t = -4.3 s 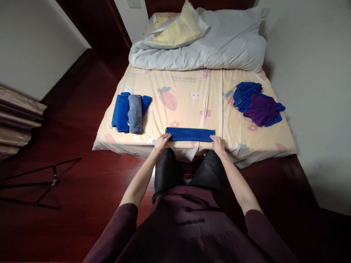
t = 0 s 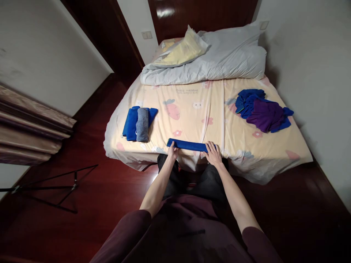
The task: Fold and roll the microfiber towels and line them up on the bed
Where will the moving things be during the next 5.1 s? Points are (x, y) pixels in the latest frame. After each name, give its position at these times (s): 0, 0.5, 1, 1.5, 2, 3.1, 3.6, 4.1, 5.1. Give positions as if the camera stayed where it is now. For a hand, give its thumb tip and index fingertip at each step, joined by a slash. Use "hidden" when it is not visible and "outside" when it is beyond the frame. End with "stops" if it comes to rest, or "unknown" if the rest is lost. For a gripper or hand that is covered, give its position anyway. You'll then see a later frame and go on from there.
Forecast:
blue towel with green trim: (190, 145) (190, 138) (197, 127) (179, 116) (152, 110) (150, 112) (142, 111) (147, 115) (150, 118)
left hand: (174, 140)/(174, 144) (175, 128)/(175, 127) (193, 116)/(190, 111) (183, 140)/(177, 132) (162, 134)/(158, 132) (155, 131)/(152, 129) (152, 131)/(134, 125) (162, 136)/(164, 130) (150, 137)/(151, 137)

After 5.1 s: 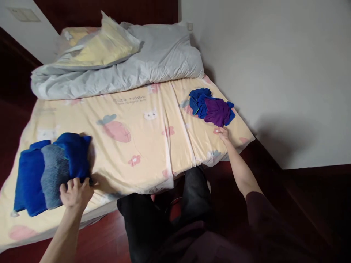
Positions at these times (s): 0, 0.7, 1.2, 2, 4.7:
blue towel with green trim: (77, 155) (68, 163) stops
purple towel: (218, 112) (218, 123) (202, 172) (190, 212) (134, 225)
left hand: (88, 185)/(90, 182) (175, 195)/(176, 188) (194, 216)/(197, 210) (152, 244)/(160, 232) outside

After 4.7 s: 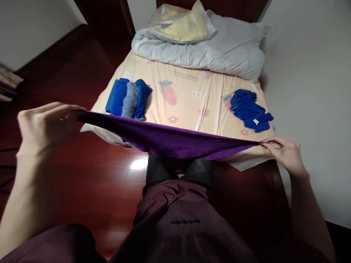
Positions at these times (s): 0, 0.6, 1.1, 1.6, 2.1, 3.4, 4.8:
purple towel: (178, 142) (194, 129) (200, 135) (204, 92) (194, 114) (200, 113) (200, 113)
left hand: (75, 114)/(87, 111) (91, 104)/(102, 103) (132, 92)/(131, 94) (128, 53)/(136, 58) (149, 122)/(154, 121) (182, 121)/(183, 114) (182, 125)/(182, 119)
right hand: (263, 143)/(264, 143) (294, 139)/(290, 139) (290, 128)/(287, 125) (288, 97)/(288, 95) (241, 136)/(238, 135) (184, 119)/(181, 113) (223, 130)/(228, 126)

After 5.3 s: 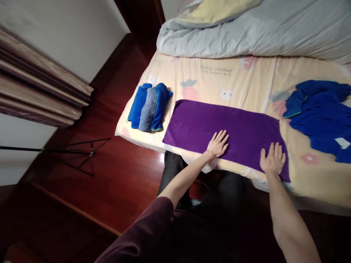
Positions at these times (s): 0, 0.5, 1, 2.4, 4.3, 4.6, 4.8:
purple towel: (225, 132) (225, 132) (225, 132) (227, 135) (214, 130) stops
left hand: (227, 144)/(228, 135) (181, 129)/(180, 121) (226, 141)/(229, 132) (177, 99)/(179, 95) (188, 104)/(183, 98) stops
right hand: (265, 150)/(274, 143) (266, 151)/(273, 143) (266, 150)/(273, 143) (264, 151)/(274, 140) (274, 115)/(270, 115) (276, 116)/(276, 118) (280, 114)/(276, 115)

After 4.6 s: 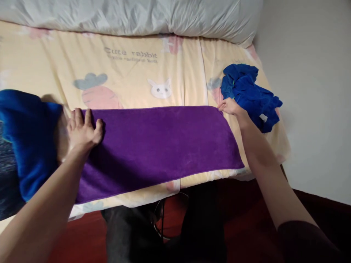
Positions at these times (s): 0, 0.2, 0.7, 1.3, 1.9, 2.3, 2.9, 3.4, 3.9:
purple towel: (160, 145) (160, 146) (168, 144) stops
left hand: (102, 119)/(88, 109) (102, 119)/(88, 109) (101, 121)/(89, 110) (116, 160)/(109, 145) (96, 210)/(84, 194) (130, 240)/(119, 226) (159, 235)/(162, 233) (180, 194)/(180, 192) (177, 182)/(179, 181)
right hand: (218, 105)/(218, 107) (221, 103)/(218, 104) (218, 112)/(221, 102) (215, 140)/(216, 127) (237, 165)/(238, 152) (221, 198)/(220, 181) (203, 211)/(197, 209) stops

